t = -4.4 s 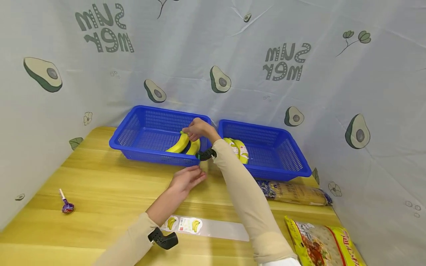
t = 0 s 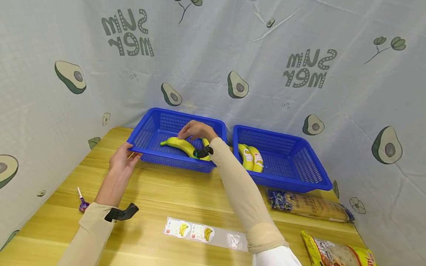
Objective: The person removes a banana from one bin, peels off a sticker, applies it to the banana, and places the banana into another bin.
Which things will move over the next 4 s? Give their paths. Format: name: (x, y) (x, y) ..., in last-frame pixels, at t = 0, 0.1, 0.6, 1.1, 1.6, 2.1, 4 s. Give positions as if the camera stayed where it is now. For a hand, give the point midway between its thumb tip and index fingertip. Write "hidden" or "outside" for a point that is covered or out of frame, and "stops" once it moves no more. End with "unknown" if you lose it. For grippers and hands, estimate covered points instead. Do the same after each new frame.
yellow banana: (182, 144) (181, 143) (182, 144) (181, 143) (183, 143) (187, 136) (223, 154)
right hand: (185, 139) (187, 137) (192, 139) (192, 142) (193, 142) (195, 133) (233, 150)

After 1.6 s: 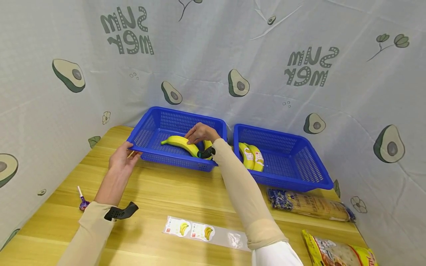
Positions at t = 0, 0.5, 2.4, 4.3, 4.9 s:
yellow banana: (183, 142) (187, 135) (224, 153) (228, 189) (228, 199)
right hand: (193, 141) (195, 132) (234, 149) (240, 186) (239, 194)

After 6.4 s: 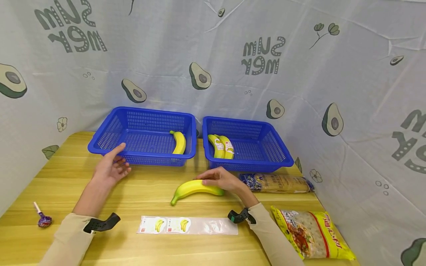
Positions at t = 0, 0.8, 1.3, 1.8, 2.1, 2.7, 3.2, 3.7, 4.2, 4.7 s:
white banana-print sticker: (178, 225) (178, 225) (178, 225) (178, 225) (178, 225) (183, 228) (188, 224) (193, 220) (196, 204) (200, 197)
long white sticker backing strip: (189, 225) (189, 225) (189, 225) (189, 225) (190, 225) (193, 228) (199, 223) (204, 219) (205, 203) (207, 198)
left hand: (130, 151) (176, 201) (177, 219) (180, 223) (180, 225) (186, 229) (193, 224) (199, 218) (205, 203) (203, 197)
right hand: (207, 182) (208, 184) (208, 182) (209, 182) (209, 182) (209, 180) (210, 178) (210, 178) (207, 193) (207, 192)

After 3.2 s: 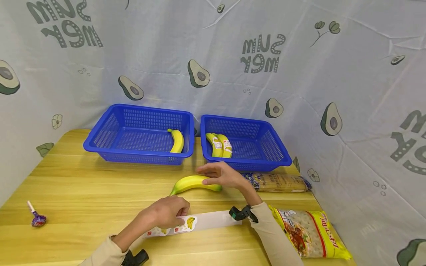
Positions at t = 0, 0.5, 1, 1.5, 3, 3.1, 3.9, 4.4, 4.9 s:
white banana-print sticker: (186, 224) (190, 220) (194, 203) (198, 197) (202, 201) (202, 201) (203, 203) stops
long white sticker backing strip: (196, 222) (201, 219) (203, 203) (205, 197) (209, 201) stops
left hand: (191, 224) (197, 218) (202, 202) (200, 196) (199, 207) stops
right hand: (208, 177) (208, 177) (205, 192) (205, 192) (202, 201) (202, 202) (205, 203) (206, 203) (209, 202)

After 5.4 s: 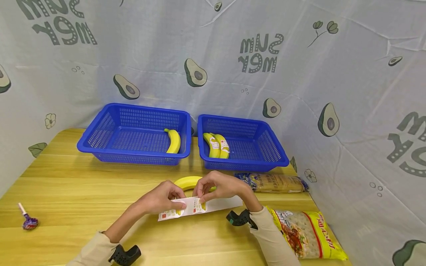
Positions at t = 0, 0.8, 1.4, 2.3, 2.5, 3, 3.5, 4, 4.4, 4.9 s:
white banana-print sticker: (200, 205) (196, 200) (199, 197) (198, 198) (198, 198) (199, 198) (198, 195) (194, 185) (194, 182) (194, 179)
long white sticker backing strip: (206, 206) (201, 209) (201, 218) (201, 220) stops
left hand: (193, 209) (189, 217) (187, 221) (190, 219) (191, 218) (195, 214) (197, 199) (194, 189) (194, 187) (194, 184)
right hand: (207, 202) (208, 198) (209, 194) (208, 194) (208, 194) (208, 194) (207, 192) (209, 184) (209, 179) (209, 176)

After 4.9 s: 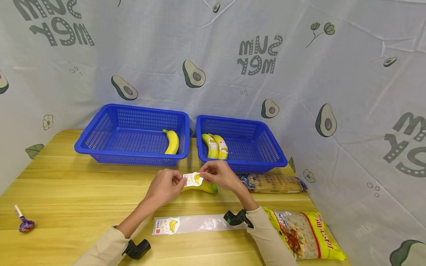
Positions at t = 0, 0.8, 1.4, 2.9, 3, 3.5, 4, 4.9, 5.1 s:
yellow banana: (193, 185) (192, 190) (192, 190) (192, 190) (192, 190) (191, 189) (191, 189) (196, 190) (203, 187)
white banana-print sticker: (192, 180) (190, 182) (189, 183) (188, 186) (187, 186) (187, 185) (188, 186) (193, 188) (200, 185)
right hand: (207, 176) (203, 180) (203, 182) (197, 187) (197, 187) (200, 187) (201, 189) (199, 185) (206, 182)

